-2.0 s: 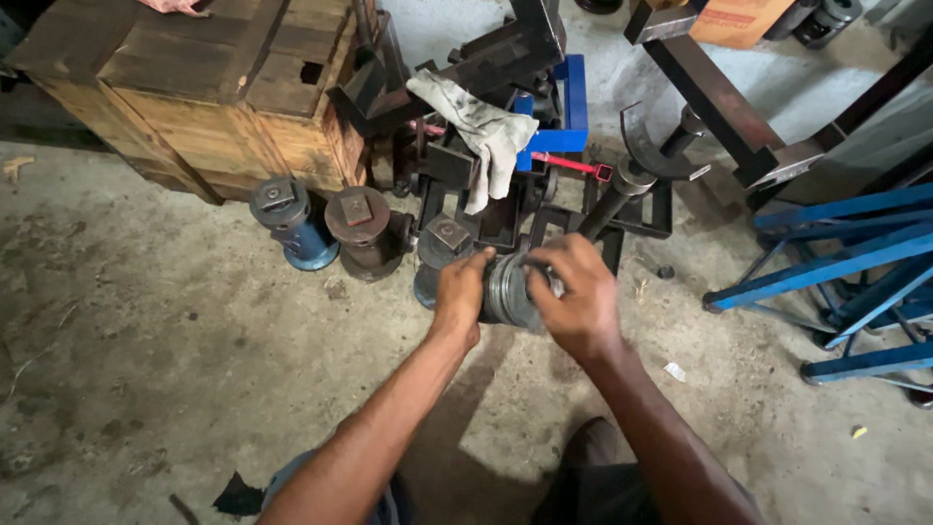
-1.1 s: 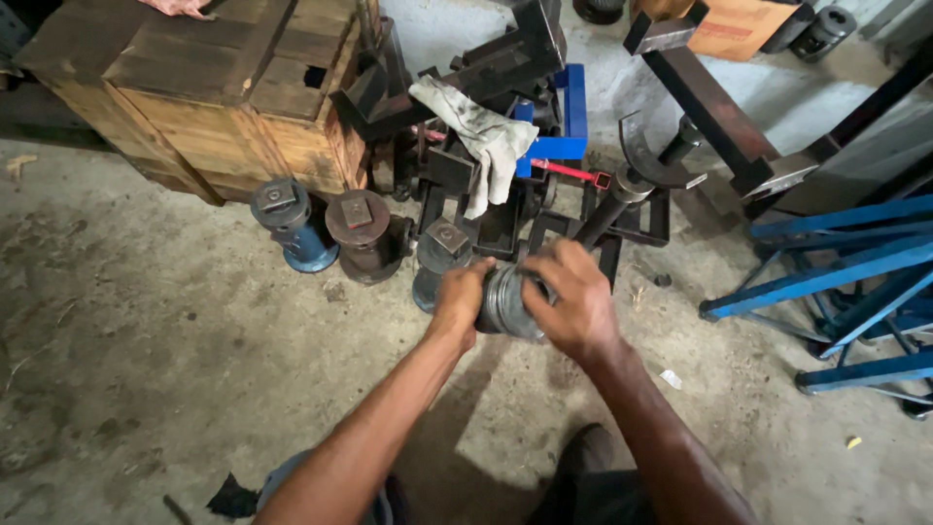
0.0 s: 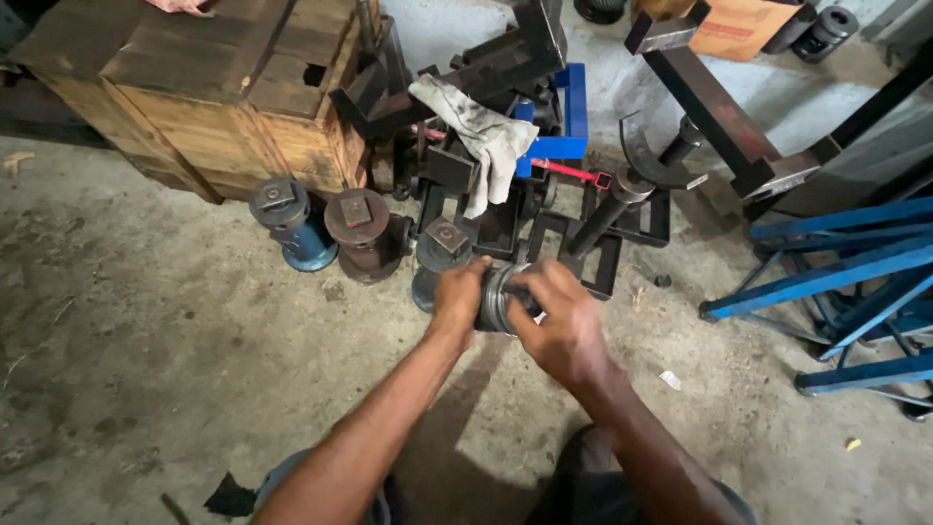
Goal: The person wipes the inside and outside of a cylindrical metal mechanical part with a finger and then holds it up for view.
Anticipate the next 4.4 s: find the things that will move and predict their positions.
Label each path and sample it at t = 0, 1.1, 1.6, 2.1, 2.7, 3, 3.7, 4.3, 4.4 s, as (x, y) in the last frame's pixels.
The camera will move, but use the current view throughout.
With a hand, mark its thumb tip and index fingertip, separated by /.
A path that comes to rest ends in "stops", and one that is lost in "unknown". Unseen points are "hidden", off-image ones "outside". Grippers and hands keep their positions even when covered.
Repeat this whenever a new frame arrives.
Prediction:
small dark piece of sandpaper: (525, 300) (531, 287) hidden hidden hidden hidden (552, 272) (534, 299) (562, 270)
right hand: (515, 303)/(515, 294) (523, 292)/(527, 290) (518, 294)/(515, 284) (523, 298)/(522, 286) (521, 296)/(522, 286) (520, 290)/(518, 275) (538, 266)/(540, 252) (527, 286)/(530, 281) (548, 263)/(550, 253)

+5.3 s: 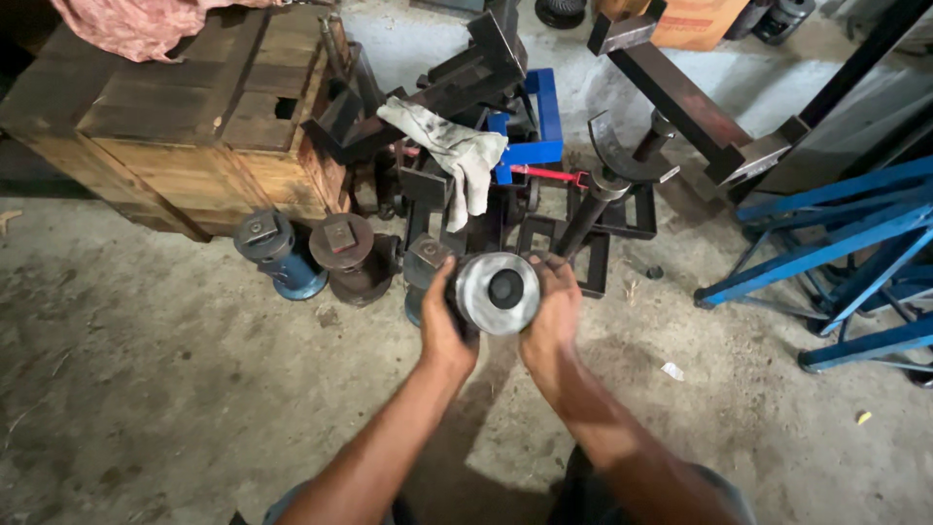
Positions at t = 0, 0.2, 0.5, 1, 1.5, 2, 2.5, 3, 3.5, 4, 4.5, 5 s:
grey metal piston: (496, 293) (508, 291) (523, 288) (523, 291) (536, 288) (529, 305) (504, 295) (500, 293) (503, 304) stops
small dark piece of sandpaper: hidden hidden hidden hidden hidden hidden (529, 254) (574, 248) (525, 290) (505, 312) (521, 291) (526, 283)
left hand: (448, 261)/(470, 256) (457, 263)/(479, 259) (473, 267)/(489, 258) (475, 269)/(501, 268) (494, 274)/(507, 264) (493, 270)/(518, 274) (465, 265)/(493, 269) (460, 260)/(489, 266) (476, 267)/(491, 275) (476, 266)/(495, 282) (484, 268)/(503, 288) (472, 270)/(489, 281)
right hand: (539, 260)/(535, 253) (547, 253)/(542, 244) (564, 239)/(554, 235) (556, 237)/(553, 232) (564, 233)/(560, 230) (545, 240)/(538, 238) (532, 266)/(521, 259) (553, 250)/(555, 240) (506, 281)/(510, 282) (492, 309)/(491, 293) (510, 300)/(508, 287) (514, 278)/(512, 264)

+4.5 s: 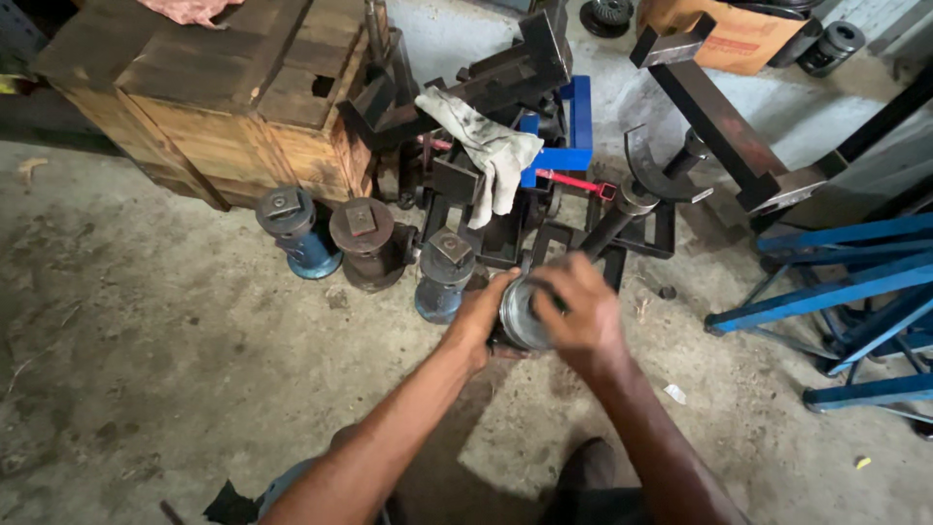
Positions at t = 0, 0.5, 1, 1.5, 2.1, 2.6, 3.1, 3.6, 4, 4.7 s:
left hand: (513, 269)/(527, 292) (499, 269)/(514, 283) (500, 268)/(515, 285) (498, 269)/(511, 280) (500, 268)/(511, 282) (495, 268)/(509, 279) (497, 270)/(511, 282) (502, 270)/(515, 287) (500, 276)/(510, 290) (505, 267)/(520, 286)
right hand: (540, 305)/(541, 291) (546, 283)/(546, 269) (542, 285)/(543, 272) (532, 292)/(534, 284) (531, 291)/(535, 290) (538, 288)/(540, 275) (548, 281)/(548, 269) (533, 300)/(534, 296) (545, 279)/(546, 267) (546, 294)/(545, 284)

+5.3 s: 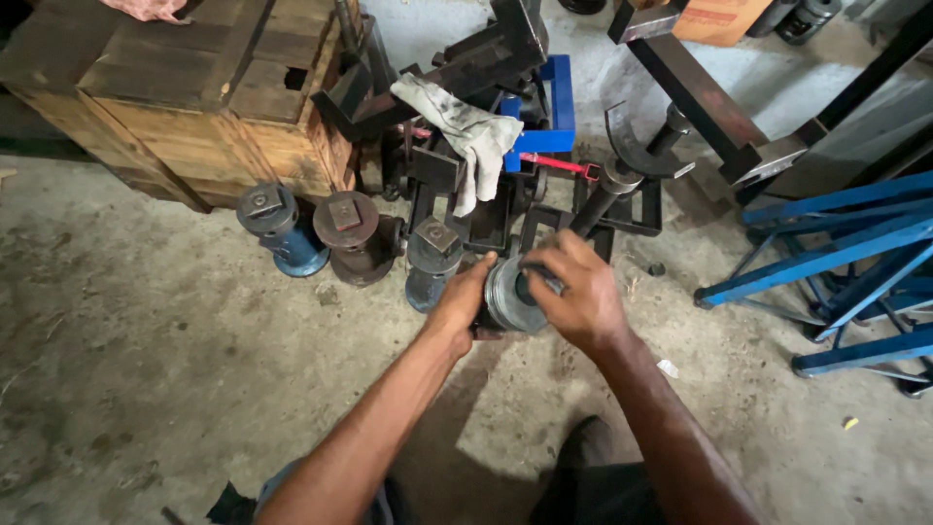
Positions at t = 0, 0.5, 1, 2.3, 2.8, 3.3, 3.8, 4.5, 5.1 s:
grey metal piston: (515, 295) (511, 292) (514, 290) (511, 289) (514, 294) (520, 298) (516, 292) (537, 296) (544, 311)
small dark piece of sandpaper: (545, 279) (531, 304) (538, 280) (531, 298) (535, 290) (557, 264) (538, 282) (581, 253) (582, 250)
left hand: (491, 254)/(507, 271) (488, 252)/(506, 269) (489, 252)/(508, 268) (482, 245)/(503, 258) (488, 257)/(501, 268) (491, 253)/(507, 263) (490, 247)/(506, 257) (495, 259)/(518, 259) (515, 264)/(529, 265)
right hand: (538, 279)/(533, 270) (524, 305)/(520, 294) (532, 282)/(531, 272) (517, 297)/(519, 292) (521, 285)/(523, 273) (543, 260)/(546, 249) (525, 282)/(528, 267) (588, 244)/(589, 238) (592, 238)/(594, 235)

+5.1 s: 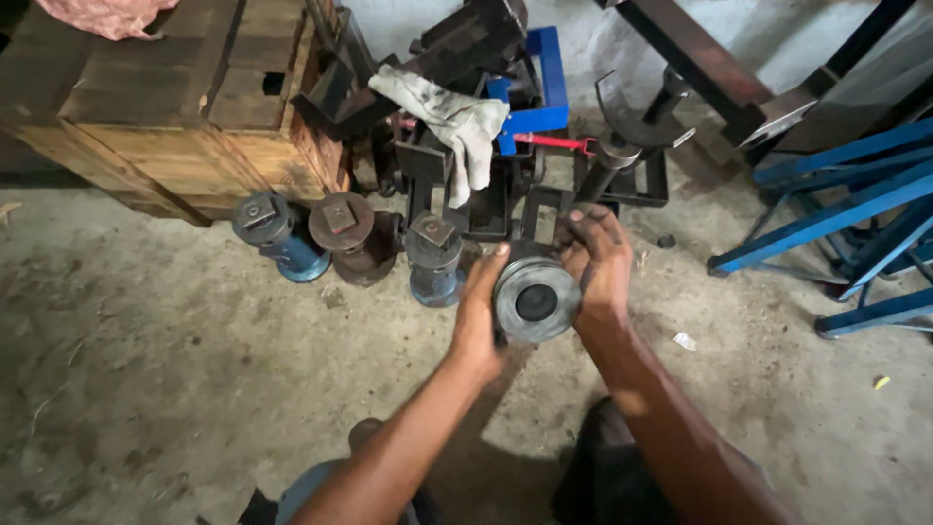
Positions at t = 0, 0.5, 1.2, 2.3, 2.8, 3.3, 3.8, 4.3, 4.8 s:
grey metal piston: (535, 298) (510, 291) (498, 285) (498, 280) (498, 284) (502, 288) (498, 282) stops
small dark piece of sandpaper: (569, 230) (548, 252) (506, 275) (516, 269) (516, 263) (508, 273) (506, 276) (517, 259) (500, 282)
left hand: (499, 253)/(516, 252) (475, 257)/(488, 263) (466, 252)/(474, 259) (459, 252)/(459, 260) (461, 252)/(470, 257) stops
right hand: (578, 217)/(580, 213) (529, 247)/(533, 237) (505, 273)/(499, 268) (497, 264)/(496, 260) (505, 261)/(501, 246) (494, 275)/(491, 263) (496, 278)/(494, 271) (511, 254)/(503, 238) (493, 278)/(486, 261)

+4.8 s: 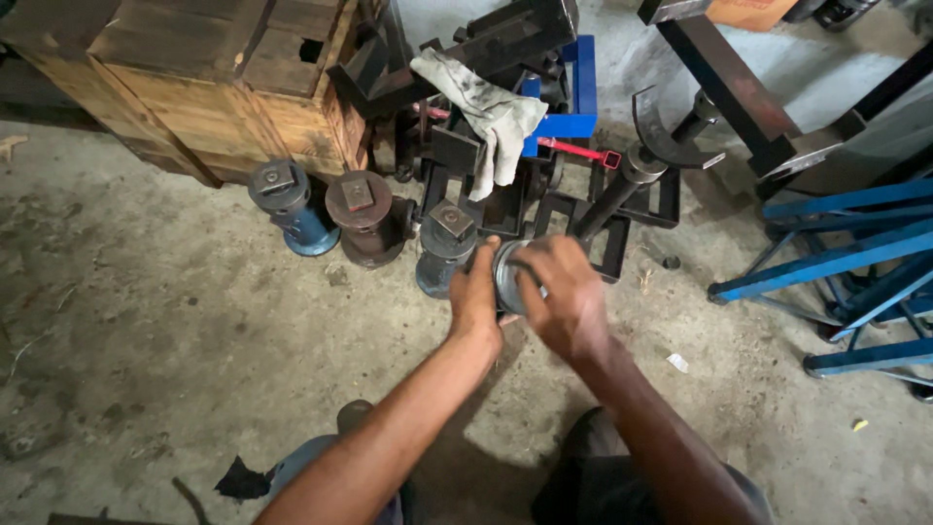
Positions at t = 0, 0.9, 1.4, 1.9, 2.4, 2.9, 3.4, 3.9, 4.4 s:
small dark piece of sandpaper: (532, 277) (536, 276) (560, 254) (556, 263) (557, 263) (540, 272) (561, 252) stops
right hand: (524, 272)/(522, 254) (529, 277)/(530, 269) (549, 247)/(551, 232) (544, 252)/(545, 245) (545, 259)/(549, 248) (533, 270)/(532, 255) (558, 251)/(553, 235) (525, 276)/(523, 261) (549, 248)/(550, 236)

